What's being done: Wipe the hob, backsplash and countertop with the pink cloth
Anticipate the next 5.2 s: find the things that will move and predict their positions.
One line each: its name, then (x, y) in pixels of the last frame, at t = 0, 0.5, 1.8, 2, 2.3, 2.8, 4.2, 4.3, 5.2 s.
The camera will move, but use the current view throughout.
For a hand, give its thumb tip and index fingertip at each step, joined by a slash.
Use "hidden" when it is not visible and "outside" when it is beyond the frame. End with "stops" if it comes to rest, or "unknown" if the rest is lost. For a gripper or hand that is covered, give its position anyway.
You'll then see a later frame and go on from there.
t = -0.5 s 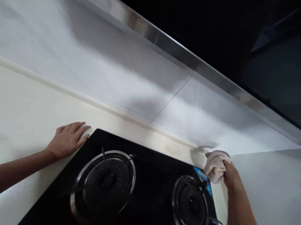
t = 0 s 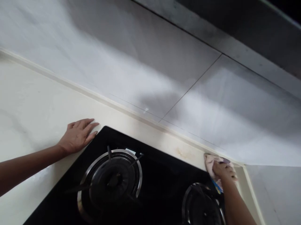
pink cloth with purple stripe: (216, 167) (158, 142) hidden hidden (142, 125) (133, 129) (197, 165) (202, 168) (162, 158)
right hand: (213, 157)/(217, 159) (154, 137)/(163, 136) unknown

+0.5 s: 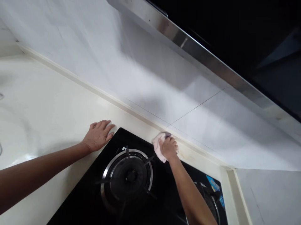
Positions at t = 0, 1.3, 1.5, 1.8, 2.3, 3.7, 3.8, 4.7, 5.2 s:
pink cloth with purple stripe: (162, 144) hidden hidden (151, 127) (142, 131) (196, 167) (200, 169) (166, 159) (143, 139)

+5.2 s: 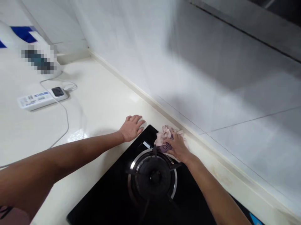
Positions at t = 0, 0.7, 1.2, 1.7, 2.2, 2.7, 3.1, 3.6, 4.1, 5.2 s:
pink cloth with purple stripe: (167, 139) (169, 119) (161, 131) (143, 109) (197, 153) (271, 212) (201, 159) (191, 140) hidden (112, 74)
left hand: (142, 128)/(144, 122) (139, 125)/(144, 119) (139, 126)/(145, 120) (137, 124)/(141, 116) (138, 123)/(140, 116) (139, 122)/(140, 116) (139, 123)/(141, 116) (138, 123)/(142, 118) (138, 125)/(143, 120) (145, 132)/(147, 123)
right hand: (164, 150)/(163, 142) (163, 119)/(171, 114) (180, 134)/(178, 130) (145, 120)/(144, 111) unknown

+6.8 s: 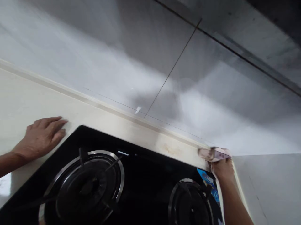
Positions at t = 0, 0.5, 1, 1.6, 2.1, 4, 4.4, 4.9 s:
pink cloth with purple stripe: hidden hidden (196, 148) (115, 125) (196, 154) outside (98, 124) (107, 136)
left hand: (64, 129)/(65, 122) (63, 130)/(65, 122) (64, 129)/(68, 121) (63, 130)/(67, 123) (63, 130)/(67, 123) (66, 145)/(74, 137) (29, 158)/(44, 147) (53, 164)/(56, 140)

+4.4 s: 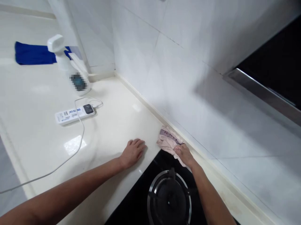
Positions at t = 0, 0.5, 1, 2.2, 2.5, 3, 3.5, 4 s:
pink cloth with purple stripe: (171, 142) (180, 157) (167, 149) (210, 209) (206, 196) (245, 221) outside (223, 199)
left hand: (140, 152)/(146, 148) (154, 164)/(156, 147) (154, 165)/(157, 146) (154, 160)/(155, 150) stops
right hand: (175, 150)/(174, 152) (180, 160)/(180, 150) (162, 155)/(158, 155) (205, 216)/(209, 208) (198, 190)/(204, 189) outside/(258, 216) outside (225, 201)/(225, 193)

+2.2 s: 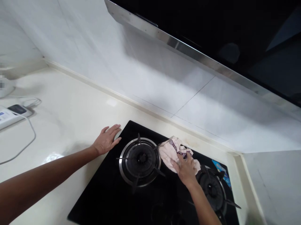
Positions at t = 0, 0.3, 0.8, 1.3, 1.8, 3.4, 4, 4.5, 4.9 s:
pink cloth with purple stripe: (177, 155) (172, 148) (195, 150) (177, 167) (186, 145) (178, 137) (109, 109) (115, 110) (162, 129)
right hand: (173, 161)/(177, 155) (166, 146)/(171, 144) (199, 149)/(203, 143) (172, 179)/(171, 168) (186, 145)/(187, 140) (172, 134)/(174, 127) (105, 114)/(104, 107) (113, 117)/(110, 109) (164, 133)/(162, 125)

